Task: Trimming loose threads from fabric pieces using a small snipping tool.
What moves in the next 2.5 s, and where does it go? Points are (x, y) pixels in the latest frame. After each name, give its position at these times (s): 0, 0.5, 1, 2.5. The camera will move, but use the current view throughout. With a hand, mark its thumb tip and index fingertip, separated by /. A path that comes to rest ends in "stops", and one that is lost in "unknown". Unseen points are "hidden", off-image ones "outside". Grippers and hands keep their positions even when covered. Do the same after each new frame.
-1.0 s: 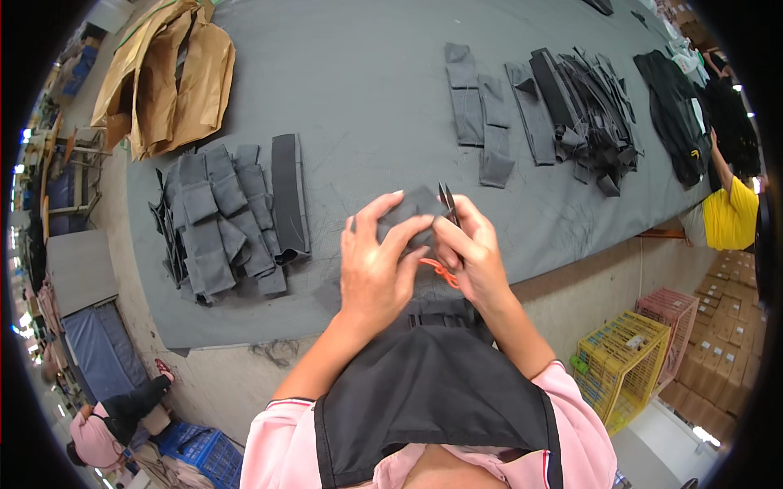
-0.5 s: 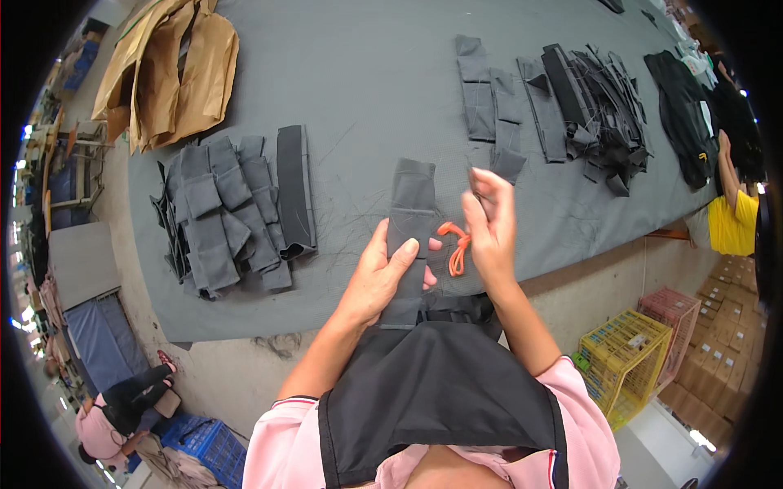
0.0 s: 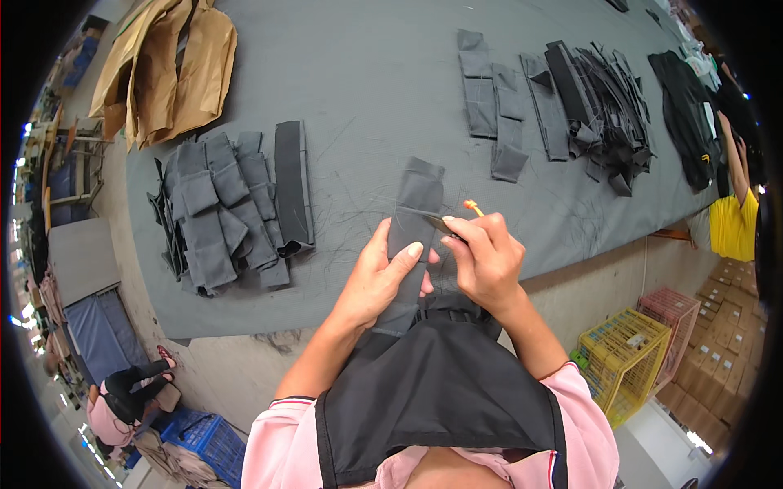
gray fabric strip: (412, 230) (417, 237) (419, 232) (381, 217)
thread snips with orange cord: (450, 229) (441, 230) (460, 231) (420, 259)
left hand: (423, 244)/(420, 226) (423, 248)/(427, 226) (424, 248)/(428, 231) (387, 243)/(383, 211)
right hand: (448, 236)/(453, 221) (439, 238)/(443, 222) (440, 234)/(448, 218) (425, 269)/(427, 243)

